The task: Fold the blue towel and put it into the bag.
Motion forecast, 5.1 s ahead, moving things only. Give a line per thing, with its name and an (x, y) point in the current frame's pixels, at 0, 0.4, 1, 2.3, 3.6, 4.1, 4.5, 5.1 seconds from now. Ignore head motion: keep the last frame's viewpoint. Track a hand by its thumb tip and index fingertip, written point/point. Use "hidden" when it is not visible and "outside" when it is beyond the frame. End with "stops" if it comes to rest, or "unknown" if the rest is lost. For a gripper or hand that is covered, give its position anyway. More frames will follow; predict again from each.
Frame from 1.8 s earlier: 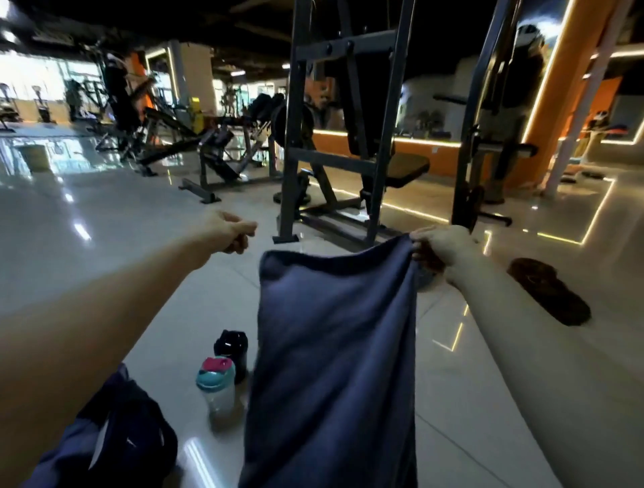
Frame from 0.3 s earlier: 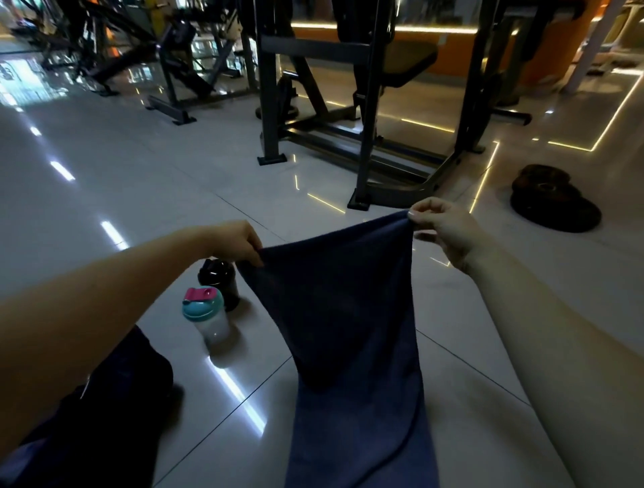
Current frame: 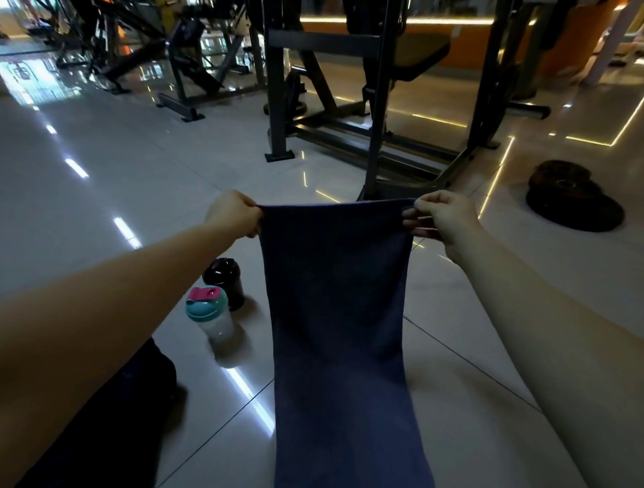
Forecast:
blue towel: (340, 347) (333, 341) (332, 406) (334, 409) (304, 412) (292, 410) (284, 409) (285, 410)
left hand: (258, 211)/(262, 220) (251, 211)/(256, 212) (256, 399)/(259, 399) (273, 462)/(264, 468) (277, 314)/(275, 311) (281, 318)/(286, 319) (276, 319)/(278, 317) (282, 307)/(285, 307)
right hand: (420, 204)/(414, 204) (404, 195)/(403, 205) (429, 397)/(425, 399) (422, 470)/(434, 459) (288, 317)/(290, 312) (301, 309)/(300, 307) (293, 311)/(293, 312) (293, 310)/(290, 311)

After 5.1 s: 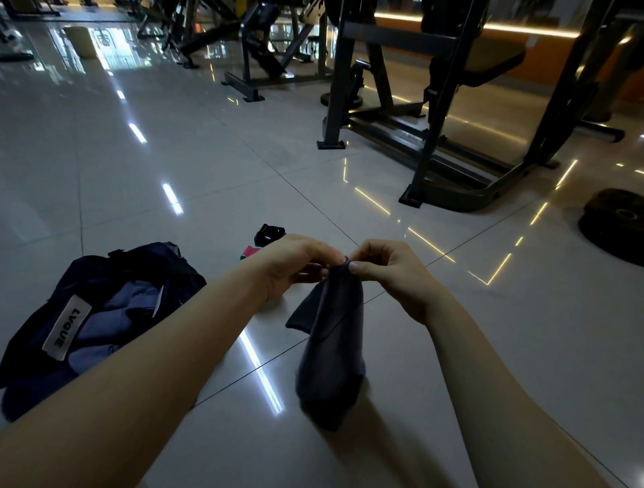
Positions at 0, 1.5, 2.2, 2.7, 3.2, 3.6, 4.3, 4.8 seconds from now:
blue towel: (332, 345) (371, 308) (343, 263) (347, 332) (338, 407) (344, 400) (345, 383) (347, 380)
left hand: (340, 262)/(344, 262) (282, 275)/(289, 276) (275, 211)/(277, 208) (269, 336)/(274, 330) (243, 448)/(254, 446) (274, 380)/(277, 376) (296, 334)/(291, 336) (298, 328)/(294, 329)
right hand: (350, 266)/(347, 267) (440, 247)/(435, 245) (433, 234)/(427, 228) (426, 354)/(426, 359) (423, 476)/(419, 477) (425, 414)/(423, 413) (417, 372)/(412, 371) (421, 365)/(424, 364)

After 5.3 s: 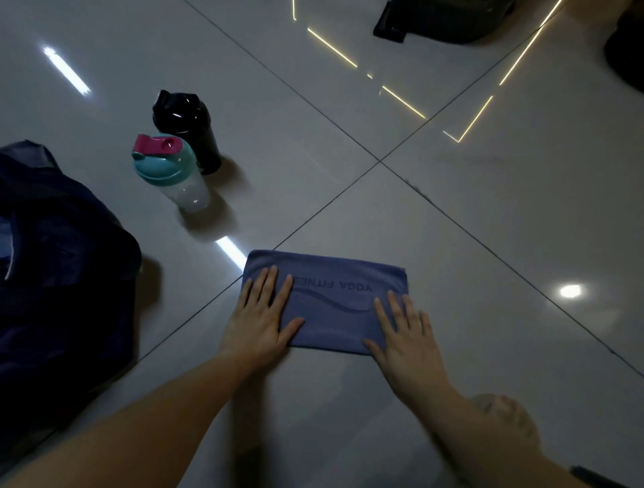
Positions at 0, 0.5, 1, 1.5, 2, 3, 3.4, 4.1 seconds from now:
blue towel: (325, 304) (310, 307) (299, 308) (253, 164) (294, 295) (312, 305) stops
left hand: (299, 314)/(286, 273) (267, 320)/(237, 325) (246, 320)/(233, 319) (192, 177)/(192, 154) (253, 355)/(247, 346) (268, 277)/(264, 280) (278, 272)/(272, 256) (294, 291)/(291, 268)
right hand: (366, 338)/(379, 299) (299, 267)/(297, 241) (277, 273)/(277, 263) (316, 157)/(299, 137) (347, 334)/(348, 327) (351, 279)/(351, 283) (349, 266)/(358, 257) (331, 287)/(330, 261)

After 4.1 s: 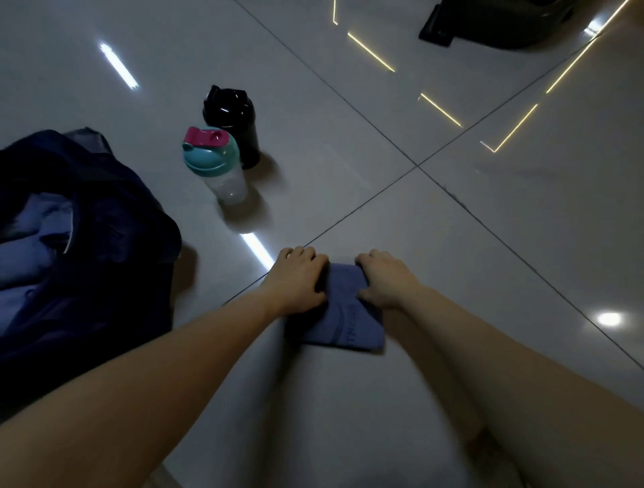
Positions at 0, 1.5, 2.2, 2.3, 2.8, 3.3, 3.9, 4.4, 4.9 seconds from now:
blue towel: (340, 309) (339, 320) (351, 320) (352, 319) (342, 316) (335, 323) (126, 253) outside outside
navy duffel bag: (70, 257) (70, 257) (70, 257) (70, 257) (70, 257) (70, 257) (70, 257) (70, 257) (95, 282)
left hand: (322, 290)/(320, 267) (296, 301)/(290, 300) (326, 311)/(335, 286) (343, 323)/(341, 288) (337, 336)/(339, 284) (298, 321)/(315, 304) (138, 173)/(168, 187) outside outside
right hand: (359, 290)/(359, 263) (373, 320)/(382, 330) (378, 306)/(389, 321) (378, 306)/(389, 323) (355, 347)/(364, 301) (360, 334)/(362, 316) (183, 280)/(169, 264) outside (19, 278)/(11, 272)

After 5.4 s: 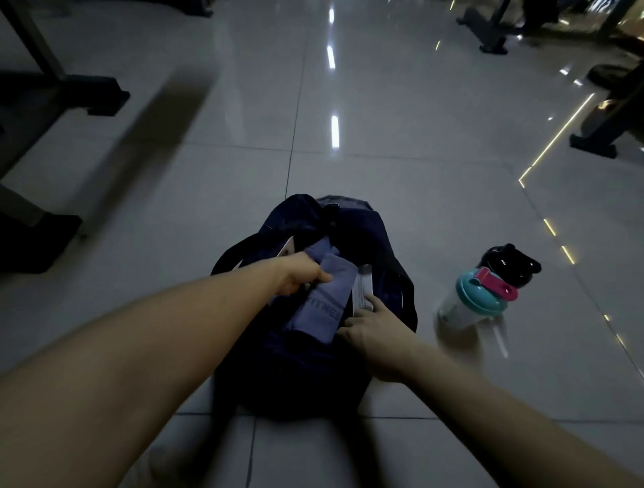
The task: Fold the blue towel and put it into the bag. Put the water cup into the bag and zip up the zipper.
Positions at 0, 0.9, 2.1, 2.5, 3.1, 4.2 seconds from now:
navy duffel bag: (312, 317) (312, 314) (312, 305) (311, 297) (329, 316) (582, 479)
left hand: (331, 281)/(326, 281) (320, 315)/(323, 278) (315, 286)/(316, 271) (256, 307)/(236, 290) (290, 336)/(281, 340) outside
right hand: (358, 344)/(346, 340) (329, 301)/(327, 284) (358, 332)/(363, 323) (328, 324)/(339, 364) (415, 324)/(419, 348) outside

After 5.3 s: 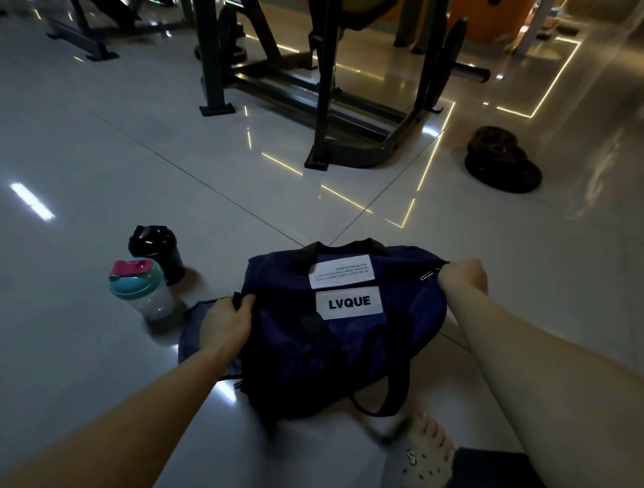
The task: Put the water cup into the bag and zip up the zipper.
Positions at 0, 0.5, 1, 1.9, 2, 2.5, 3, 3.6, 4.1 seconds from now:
clear shaker cup with teal and pink lid: (143, 289) (143, 289) (147, 279) (237, 285) (247, 285) (275, 299) (287, 292) (295, 298) (282, 299)
left hand: (250, 292)/(249, 314) (279, 335)/(290, 322) (158, 285)/(118, 255) (240, 292)/(215, 264) (250, 295)/(229, 261) (274, 321)/(272, 275) (286, 307)/(276, 275) (292, 293)/(286, 292) (274, 287)/(281, 303)
right hand: (452, 273)/(450, 277) (258, 302)/(291, 295) (264, 297)/(280, 291) (284, 291)/(293, 286) (285, 292)/(294, 287) (282, 283)/(285, 287) (297, 267)/(300, 270) (285, 274)/(294, 278) (294, 285)/(301, 288)

